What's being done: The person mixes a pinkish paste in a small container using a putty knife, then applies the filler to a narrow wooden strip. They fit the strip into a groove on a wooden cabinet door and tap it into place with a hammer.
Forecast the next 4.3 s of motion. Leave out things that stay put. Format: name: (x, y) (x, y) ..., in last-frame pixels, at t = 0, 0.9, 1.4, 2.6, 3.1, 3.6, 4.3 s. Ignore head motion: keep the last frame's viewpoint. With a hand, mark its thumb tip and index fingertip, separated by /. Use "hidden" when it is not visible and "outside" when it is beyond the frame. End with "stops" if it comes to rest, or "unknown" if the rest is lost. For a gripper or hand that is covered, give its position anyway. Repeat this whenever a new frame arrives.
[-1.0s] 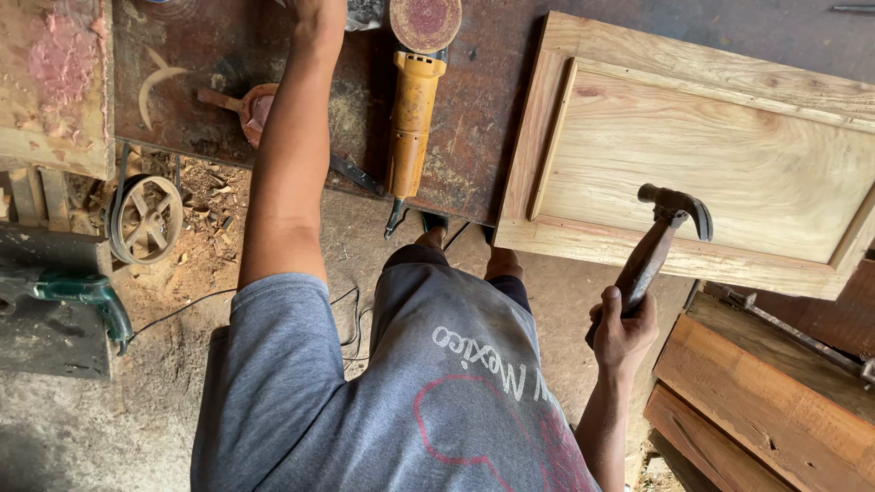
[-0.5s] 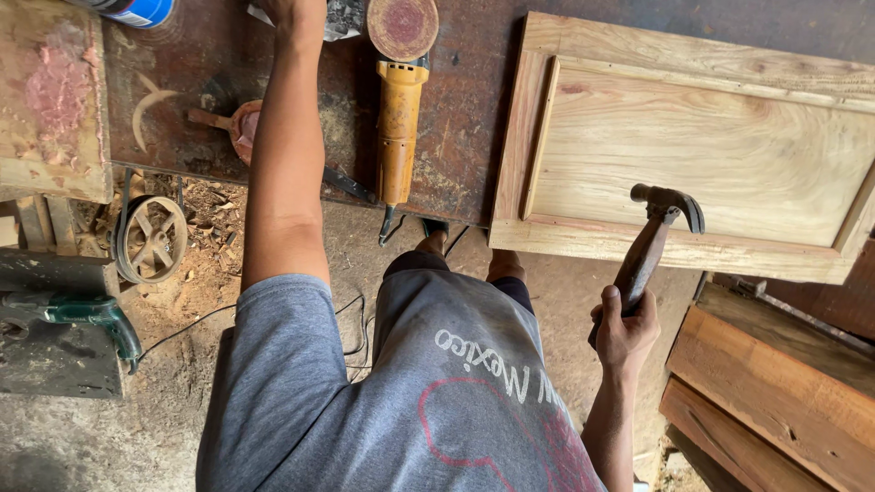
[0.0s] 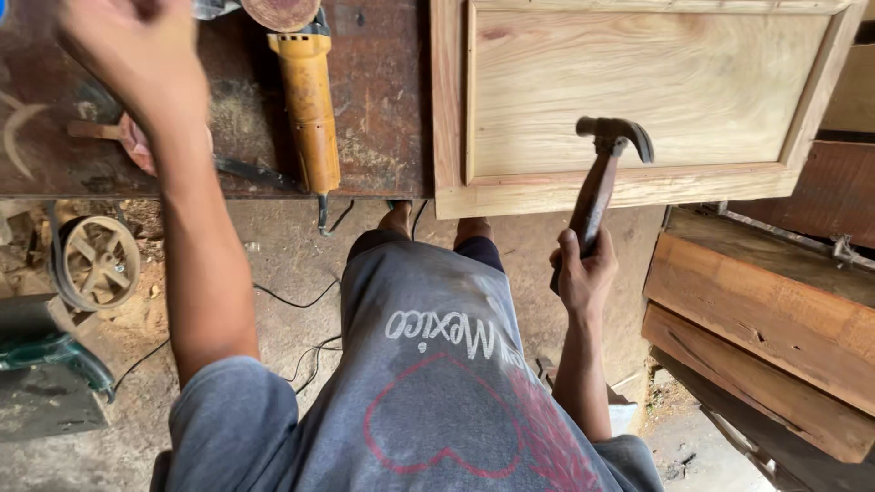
claw hammer with dark wooden handle: (596, 189) (591, 175) (530, 137) (536, 124) (528, 124) (539, 128) (542, 123)
right hand: (565, 235)/(570, 234) (568, 226)/(574, 216) (522, 186)/(542, 163) (522, 172)/(543, 149) (522, 168)/(542, 150) (523, 164)/(545, 146) (528, 169)/(546, 161)

